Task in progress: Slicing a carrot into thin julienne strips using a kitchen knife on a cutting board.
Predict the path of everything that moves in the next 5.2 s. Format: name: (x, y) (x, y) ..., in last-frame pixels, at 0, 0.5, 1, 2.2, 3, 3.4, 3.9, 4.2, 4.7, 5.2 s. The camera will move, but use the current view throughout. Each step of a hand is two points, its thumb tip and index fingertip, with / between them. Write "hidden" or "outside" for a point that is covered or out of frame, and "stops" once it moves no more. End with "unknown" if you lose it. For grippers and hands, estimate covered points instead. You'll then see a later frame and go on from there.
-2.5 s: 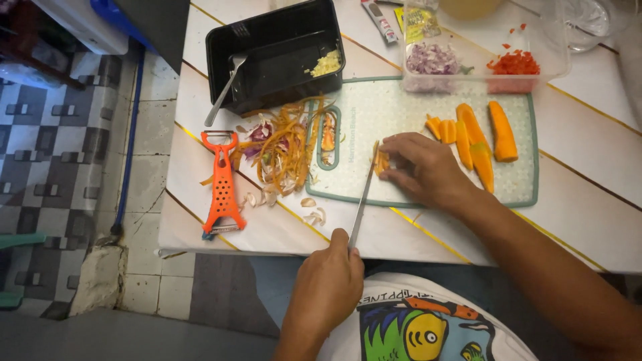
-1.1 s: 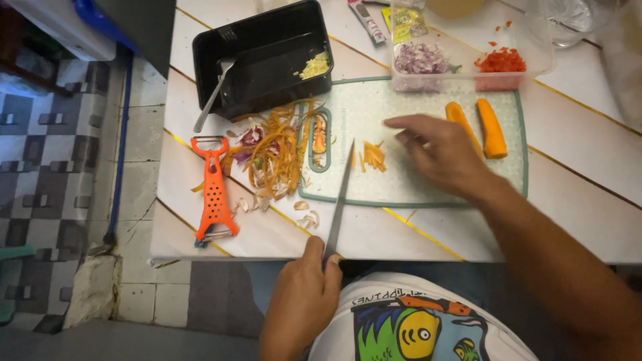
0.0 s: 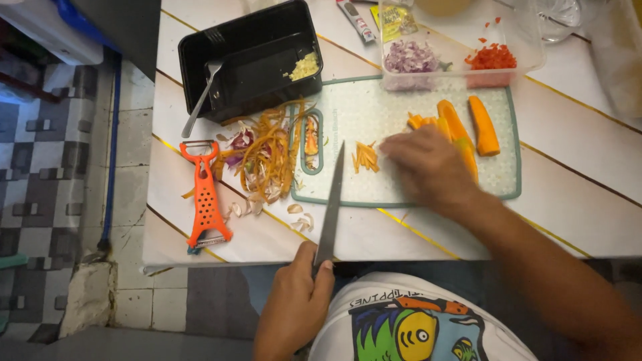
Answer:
kitchen knife: (330, 221) (360, 218) (374, 220) (378, 211) (378, 210) (378, 206) (379, 207) (378, 206) (383, 211) (376, 220)
left hand: (329, 263)/(321, 270) (354, 263)/(344, 269) (367, 261)/(360, 265) (374, 256)/(364, 260) (373, 253)/(364, 258) (374, 249)/(365, 258) (375, 250)/(368, 254) (376, 249)/(367, 254) (379, 252)/(371, 256) (372, 256)/(364, 263)
right hand: (402, 159)/(383, 151) (411, 175)/(410, 166) (415, 167)/(411, 153) (406, 169)/(401, 154) (411, 173)/(411, 164) (424, 169)/(424, 167) (419, 175)/(415, 162) (408, 180)/(413, 165) (417, 169)/(421, 162) (418, 167)/(413, 158)

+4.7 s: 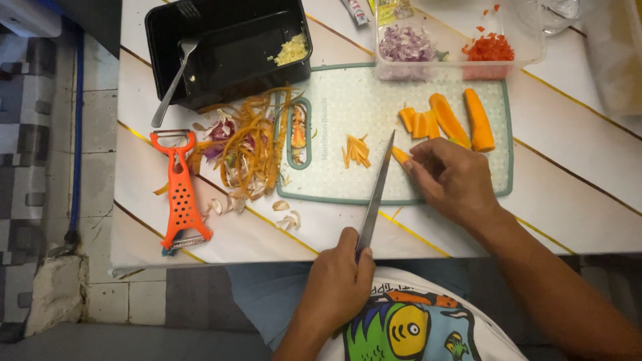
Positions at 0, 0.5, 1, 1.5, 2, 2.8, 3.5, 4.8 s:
kitchen knife: (373, 208) (366, 218) (360, 217) (372, 213) (373, 219) (364, 203) (377, 194) (380, 194)
small tapered carrot slice: (402, 158) (398, 158) (387, 160) (392, 162) (403, 163) (395, 156) stops
left hand: (369, 251)/(360, 255) (362, 257)/(352, 263) (358, 264)/(348, 264) (370, 256)/(361, 264) (368, 262)/(358, 264) (359, 250)/(352, 255) (370, 235)/(363, 241) (369, 239)/(368, 239)
right hand: (409, 164)/(413, 157) (411, 162)/(405, 152) (400, 163)/(396, 145) (399, 179)/(396, 158) (402, 180)/(398, 158) (392, 176)/(396, 164) (400, 172)/(394, 163) (396, 171)/(395, 162)

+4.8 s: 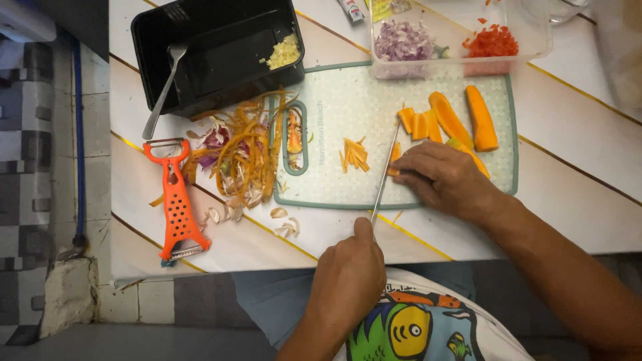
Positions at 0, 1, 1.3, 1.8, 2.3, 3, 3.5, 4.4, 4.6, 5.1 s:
kitchen knife: (378, 199) (367, 201) (372, 202) (372, 204) (367, 202) (368, 201) (367, 200) (366, 213) (367, 197) (371, 204)
small tapered carrot slice: (394, 159) (388, 162) stops
left hand: (367, 246)/(367, 245) (365, 243)/(360, 249) (370, 251)/(363, 255) (364, 261)/(365, 253) (364, 250)/(359, 253) (355, 252)/(354, 250) (353, 257)/(354, 251) (359, 256)/(355, 263) (365, 237)/(359, 242) (368, 244)/(362, 251)
right hand: (393, 176)/(392, 167) (390, 180)/(387, 173) (388, 182)/(389, 173) (383, 184)/(381, 175) (382, 185)/(382, 175) (380, 181)/(379, 172) (379, 183)/(377, 174) (383, 182)/(382, 173) stops

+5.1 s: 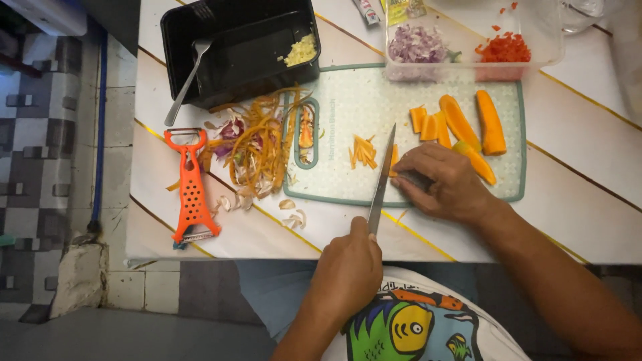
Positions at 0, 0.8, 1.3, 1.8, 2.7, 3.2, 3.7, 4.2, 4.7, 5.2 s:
kitchen knife: (378, 200) (378, 200) (370, 205) (364, 201) (367, 198) (367, 193) (365, 189) (370, 189) (370, 191) (364, 191)
left hand: (373, 238)/(367, 245) (372, 237)/(364, 249) (363, 245)/(357, 252) (358, 240)/(352, 250) (358, 238)/(352, 245) (358, 235)/(352, 241) (356, 233)/(349, 240) (360, 233)/(354, 239) (357, 240)/(354, 241) (357, 232)/(351, 238)
right hand: (393, 179)/(393, 171) (391, 176)/(391, 159) (387, 168)/(385, 160) (387, 171)/(385, 158) (386, 173)/(385, 163) (381, 174)/(381, 161) (393, 164)/(386, 160) (385, 171)/(384, 159) stops

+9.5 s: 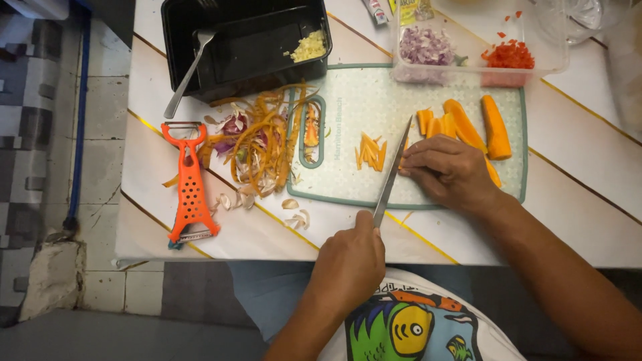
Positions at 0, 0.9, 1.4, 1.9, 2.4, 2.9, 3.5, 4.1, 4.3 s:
left hand: (377, 234)/(369, 239) (364, 243)/(371, 237) (376, 241)/(376, 235) (381, 230)/(377, 228) (377, 234)/(371, 241) (381, 234)/(373, 240) (377, 239)/(378, 239) (370, 238)/(376, 234) (379, 237)/(376, 235)
right hand: (398, 171)/(401, 164) (402, 164)/(403, 165) (406, 164)/(409, 172) (409, 167)/(412, 174) (402, 171)/(406, 168) (399, 170)/(403, 165) (402, 167)/(403, 164) (402, 163)/(404, 167) (405, 163)/(407, 169)

